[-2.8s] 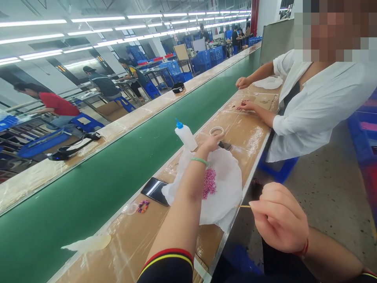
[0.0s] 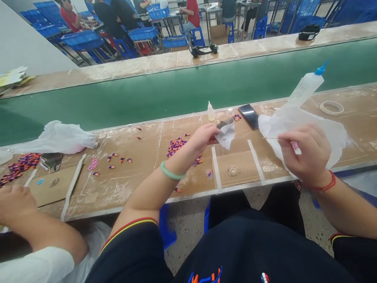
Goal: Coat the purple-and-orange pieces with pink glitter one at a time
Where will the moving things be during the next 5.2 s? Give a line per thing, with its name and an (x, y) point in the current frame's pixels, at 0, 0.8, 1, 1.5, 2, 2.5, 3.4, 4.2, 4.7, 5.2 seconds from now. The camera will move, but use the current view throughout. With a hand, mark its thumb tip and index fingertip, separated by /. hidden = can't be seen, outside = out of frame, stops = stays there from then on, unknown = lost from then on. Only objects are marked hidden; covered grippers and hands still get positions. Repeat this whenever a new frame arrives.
grey sheet with white paper backing: (226, 133) (224, 143) (224, 143) (224, 143) (224, 143) (224, 143) (224, 143) (224, 143) (224, 143) (226, 142)
thin wooden stick: (272, 138) (239, 167) stops
left hand: (221, 134)/(219, 134) (205, 171)/(205, 176) (206, 180)/(207, 184) (206, 175)/(208, 178) (206, 176)/(208, 178) (205, 174)/(207, 177) (205, 174)/(207, 177) (204, 174)/(206, 177) (207, 170)/(208, 173) (221, 148)/(224, 137)
right hand: (279, 140)/(277, 142) (245, 166)/(244, 170) (245, 169)/(244, 173) (244, 167)/(243, 173) (243, 168)/(243, 174) (243, 167)/(243, 171) (242, 169)/(242, 174) (242, 168)/(241, 172) stops

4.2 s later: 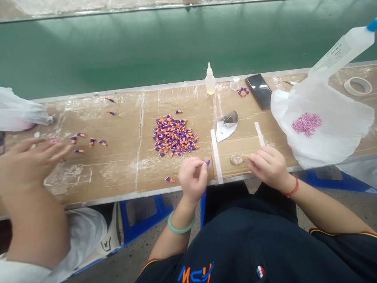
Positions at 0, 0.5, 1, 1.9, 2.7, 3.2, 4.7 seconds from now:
grey sheet with white paper backing: (227, 126) (227, 126) (230, 123) (240, 149) stops
left hand: (203, 164)/(206, 167) (206, 160)/(208, 163) (222, 131)/(227, 117) (239, 148)/(237, 153) (240, 148)/(239, 147) (242, 149)/(236, 152) (240, 148)/(237, 151)

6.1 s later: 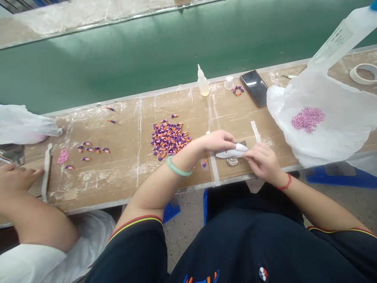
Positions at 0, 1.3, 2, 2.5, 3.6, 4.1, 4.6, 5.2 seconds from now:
grey sheet with white paper backing: (234, 150) (234, 150) (236, 141) (238, 140) (224, 146) (235, 140) (238, 140) (243, 140)
left hand: (236, 149)/(234, 151) (236, 149)/(233, 152) (240, 127)/(235, 147) (233, 116)/(242, 146) (236, 126)/(242, 126) (229, 111)/(203, 90) (236, 136)/(221, 124) unknown
right hand: (247, 156)/(243, 159) (245, 153)/(243, 157) (246, 143)/(244, 149) (251, 140)/(247, 143) (243, 149)/(239, 155) (251, 141)/(243, 145) (253, 143)/(245, 145) (255, 142)/(246, 144)

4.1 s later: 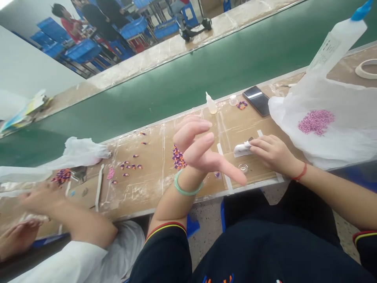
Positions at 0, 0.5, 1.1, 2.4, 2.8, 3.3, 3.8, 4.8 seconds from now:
grey sheet with white paper backing: (243, 149) (246, 148) (250, 148) (243, 150) (241, 146) (240, 145) (217, 137) (260, 144)
left hand: (231, 125)/(210, 112) (235, 144)/(223, 137) (211, 174)/(223, 184) (243, 155)/(241, 159) (245, 151)/(243, 150) (253, 154)/(248, 149) (229, 143)/(223, 133) (212, 157)/(209, 156)
right hand: (257, 148)/(251, 152) (260, 149)/(253, 152) (261, 149)/(253, 151) (259, 147)/(258, 151) (258, 149)/(255, 154) (259, 148)/(256, 152) (260, 144)/(258, 148) (266, 138)/(269, 140)

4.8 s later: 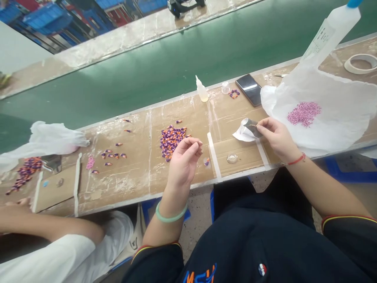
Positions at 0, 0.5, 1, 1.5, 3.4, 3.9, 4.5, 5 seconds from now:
grey sheet with white paper backing: (247, 130) (300, 64) (272, 71) (273, 74) (277, 75) stops
left hand: (199, 144)/(196, 144) (190, 156)/(194, 164) (186, 157)/(192, 164) (189, 154)/(193, 161) (165, 180)/(165, 178) (196, 168)/(199, 170) (189, 158)/(190, 167) (206, 159)/(211, 164)
right hand: (255, 127)/(258, 129) (305, 65)/(306, 73) (275, 62)/(278, 61) (288, 63)/(285, 64) unknown

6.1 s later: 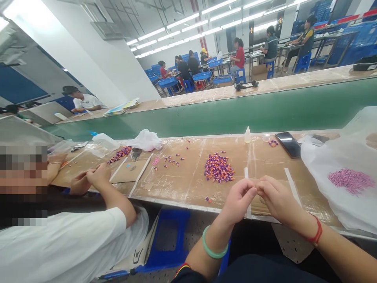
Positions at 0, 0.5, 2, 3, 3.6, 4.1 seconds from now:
small purple-and-orange piece: (241, 191) (241, 191) (241, 191) (242, 190) (245, 197) (246, 197)
left hand: (259, 188)/(258, 195) (259, 195)/(254, 200) (236, 182)/(236, 184) (239, 189)/(245, 187) (247, 198)/(243, 198) (249, 198)/(245, 200)
right hand: (260, 189)/(260, 198) (257, 200)/(256, 196) (276, 188)/(280, 196) (284, 195)/(286, 201) (274, 194)/(281, 199) (273, 193)/(279, 197)

